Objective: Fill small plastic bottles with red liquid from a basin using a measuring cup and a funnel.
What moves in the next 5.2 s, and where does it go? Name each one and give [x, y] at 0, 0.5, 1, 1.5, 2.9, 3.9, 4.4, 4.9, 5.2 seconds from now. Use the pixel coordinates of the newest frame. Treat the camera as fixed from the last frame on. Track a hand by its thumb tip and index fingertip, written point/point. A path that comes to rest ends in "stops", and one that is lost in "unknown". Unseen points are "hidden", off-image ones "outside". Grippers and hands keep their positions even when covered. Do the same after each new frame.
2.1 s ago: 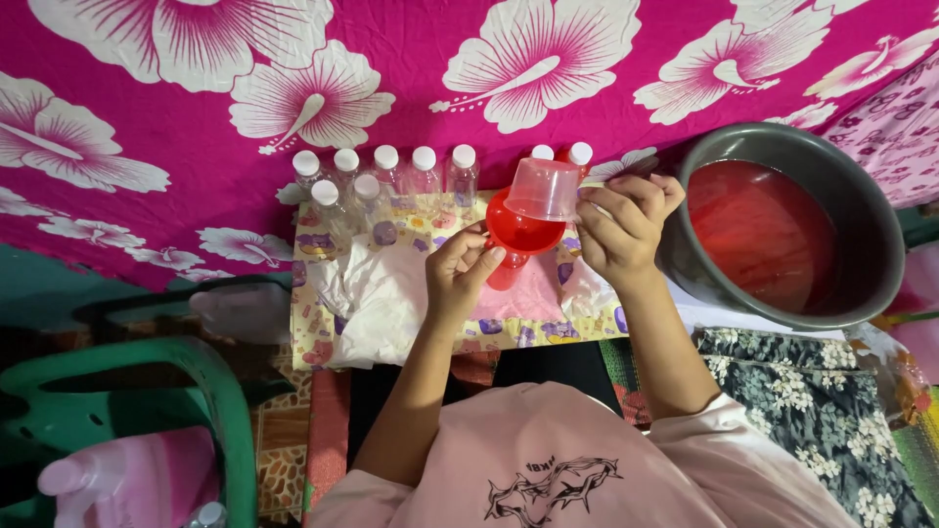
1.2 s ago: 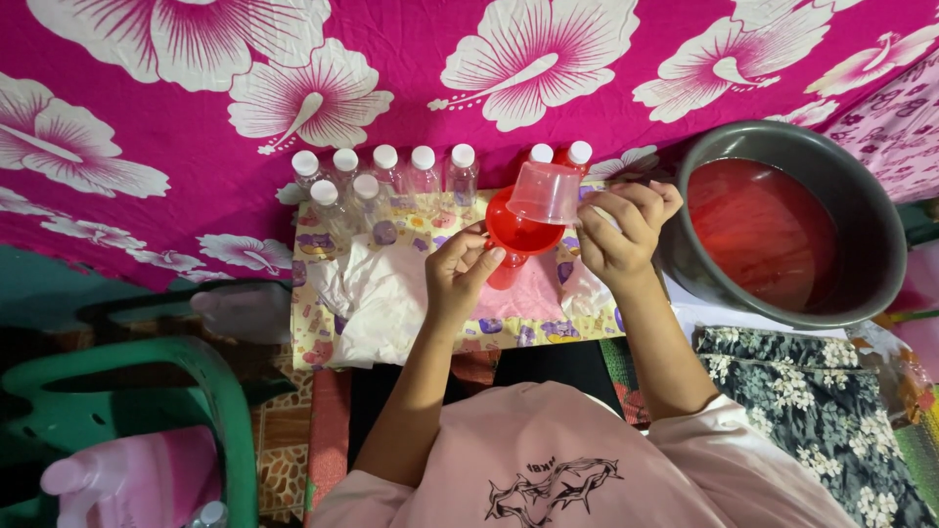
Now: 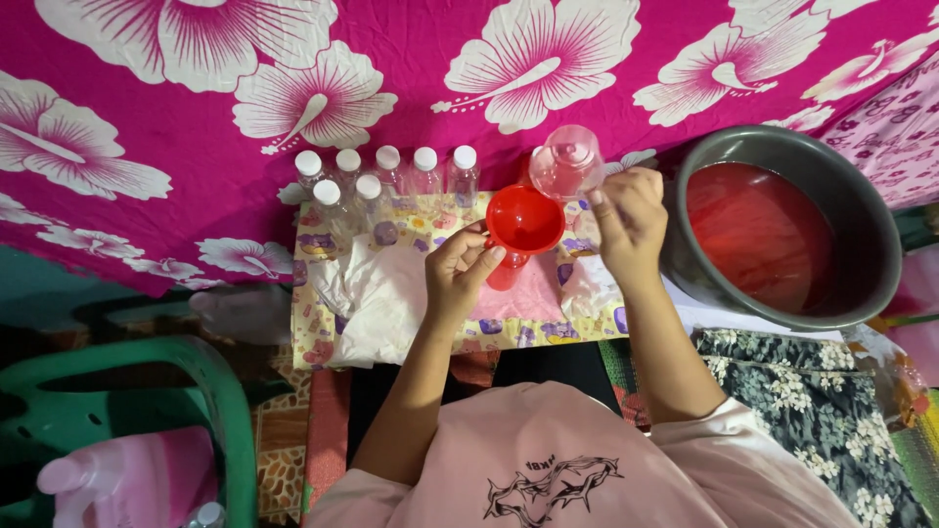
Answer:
clear measuring cup: [566, 163] [645, 149] [794, 172] [752, 198] [762, 224] [765, 202] [784, 196] [787, 199] [791, 200]
right hand: [595, 191]/[593, 200] [681, 172]/[675, 179] [825, 197]/[815, 204] [771, 206]/[773, 219] [785, 230]/[787, 233] [791, 221]/[780, 226] [814, 214]/[803, 223] [818, 215]/[808, 224] [823, 220]/[816, 218]

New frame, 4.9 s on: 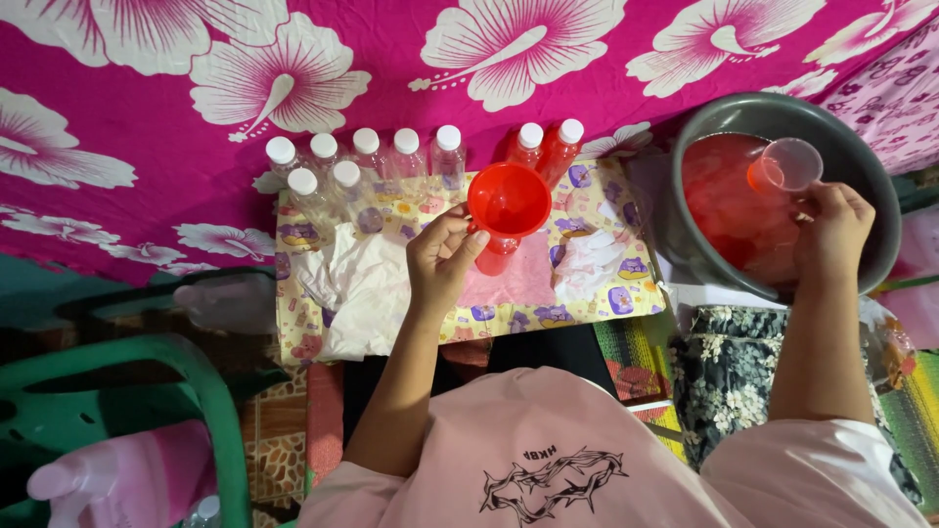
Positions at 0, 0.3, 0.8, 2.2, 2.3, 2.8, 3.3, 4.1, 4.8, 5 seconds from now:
clear measuring cup: [785, 169] [790, 170] [754, 129] [532, 138] stops
right hand: [816, 185]/[807, 195] [822, 190]/[814, 188] [798, 156]/[797, 166] [573, 147]/[568, 162] [574, 146]/[569, 162] [570, 148]/[565, 160] [571, 148]/[566, 164] [571, 149]/[569, 160] [571, 155]/[567, 163] [571, 158]/[568, 168]

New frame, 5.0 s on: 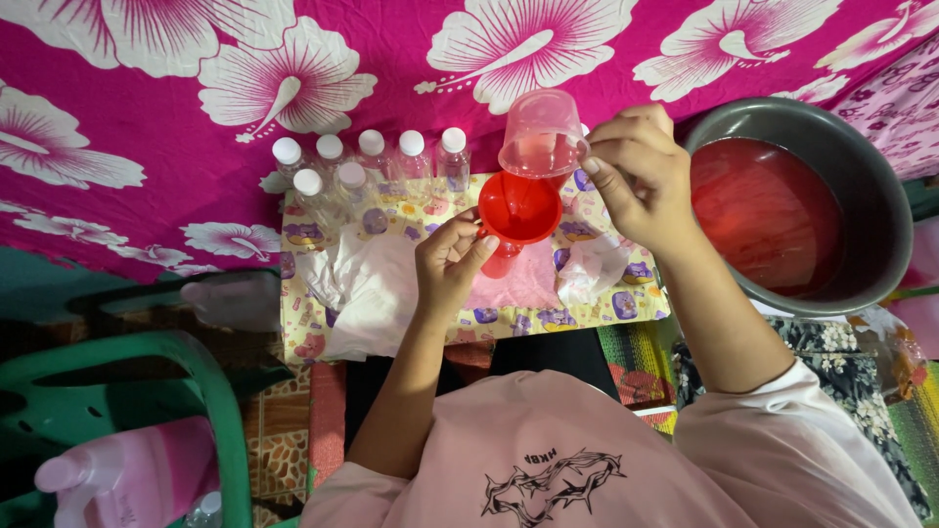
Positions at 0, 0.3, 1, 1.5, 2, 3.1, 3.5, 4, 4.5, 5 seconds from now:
clear measuring cup: [543, 133] [543, 137] [547, 150] [537, 167] [545, 162] [543, 178] stops
right hand: [585, 156]/[581, 166] [585, 162]/[582, 169] [594, 176]/[588, 183] [614, 173]/[589, 183] [602, 175]/[592, 187] [583, 211]/[576, 204] [578, 214]/[575, 209] [578, 212]/[577, 200] [580, 213]/[582, 202] [578, 214]/[580, 211]

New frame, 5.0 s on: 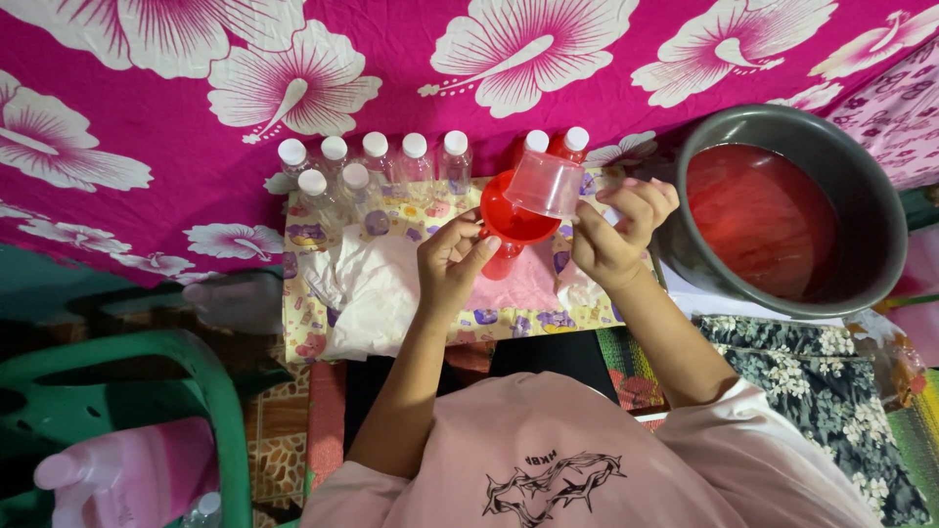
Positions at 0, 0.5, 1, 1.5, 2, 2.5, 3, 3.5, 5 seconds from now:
red plastic funnel: [518, 211] [517, 211] [515, 207] [517, 201] [517, 200] [505, 194] [497, 195] [602, 220] [615, 294]
clear measuring cup: [544, 185] [544, 173] [575, 143] [631, 232] [612, 257] stops
left hand: [496, 237]/[489, 237] [494, 240]/[489, 240] [492, 239]/[487, 239] [493, 235]/[488, 237] [488, 237]/[483, 237] [471, 223]/[467, 227] [456, 223]/[455, 227] [562, 251]/[554, 247] [566, 318]/[569, 274]
right hand: [577, 216]/[579, 214] [576, 211]/[582, 207] [612, 171]/[610, 188] [662, 248]/[657, 256] [632, 271]/[627, 276] [623, 276]/[616, 284] [620, 275]/[615, 284] [615, 281]/[609, 288] [635, 283]/[621, 282]

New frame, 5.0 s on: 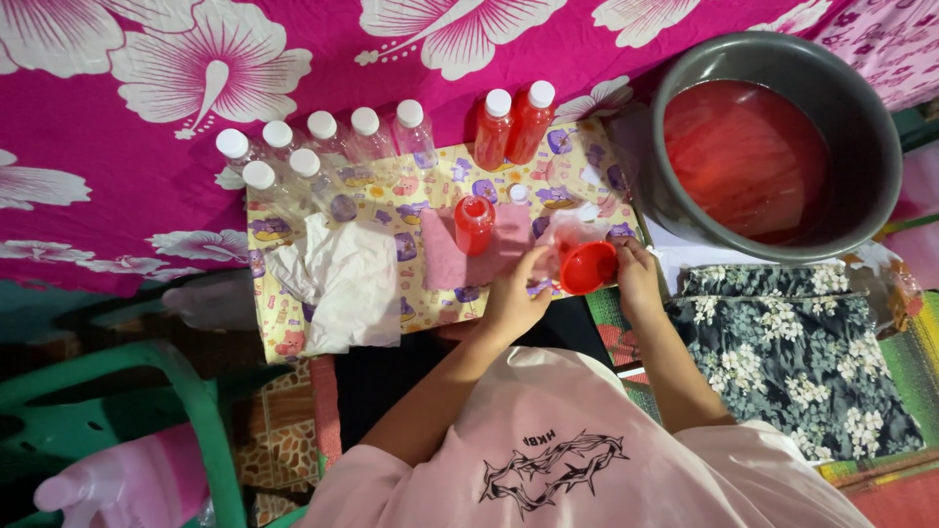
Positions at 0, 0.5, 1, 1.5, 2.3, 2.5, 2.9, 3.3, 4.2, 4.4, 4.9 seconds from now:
red plastic funnel: [588, 268] [583, 244] [578, 220] [561, 208] [589, 212] [581, 224] stops
small plastic bottle: [472, 226] [472, 226] [472, 226] [472, 226] [472, 226] [472, 226] [472, 226] [466, 237] [468, 254] stops
white bottle cap: [518, 192] [518, 192] [518, 192] [518, 192] [518, 192] [518, 192] [518, 192] [506, 202] [475, 228] stops
left hand: [548, 292]/[546, 246] [555, 268]/[554, 252] [566, 242]/[554, 235] [559, 238]/[549, 243] [556, 254]/[551, 246] [557, 261]/[551, 248] [544, 317]/[547, 308] [475, 258]/[440, 225] [496, 262]/[467, 224] [488, 258]/[467, 224] [485, 256]/[466, 222]
right hand: [617, 247]/[602, 248] [624, 232]/[617, 233] [597, 237]/[590, 248] [592, 235]/[587, 246] [616, 233]/[608, 238] [629, 232]/[620, 236] [590, 204]/[582, 191] [498, 198]/[499, 187] [473, 242]/[460, 229] [474, 263]/[462, 236] [477, 253]/[465, 230]

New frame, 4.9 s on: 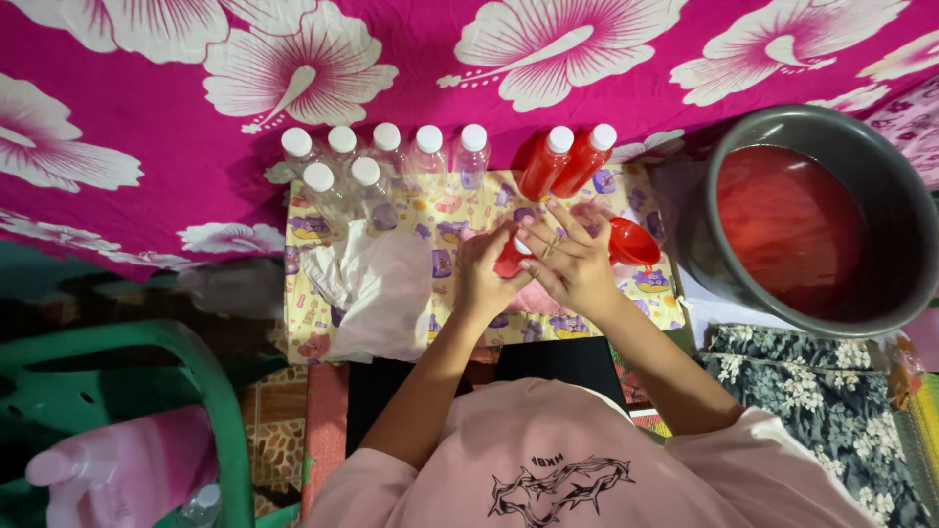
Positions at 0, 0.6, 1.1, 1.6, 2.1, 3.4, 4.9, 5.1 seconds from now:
small plastic bottle: [511, 257] [511, 257] [515, 259] [514, 252] [514, 254] [512, 248] [502, 174] [499, 175]
white bottle cap: [525, 242] [522, 241] [524, 247] hidden hidden [523, 238] hidden [505, 142]
left hand: [530, 264]/[520, 228] [530, 269]/[521, 228] [545, 271]/[526, 224] [539, 270]/[519, 226] [537, 271]/[518, 227] [538, 268]/[518, 223] [431, 271]/[416, 249] [435, 276]/[423, 255]
right hand: [525, 259]/[518, 235] [519, 254]/[520, 236] [527, 261]/[519, 249] [553, 243]/[514, 247] [532, 259]/[530, 247] [522, 254]/[529, 225] [513, 154]/[518, 134] [506, 152]/[501, 127]

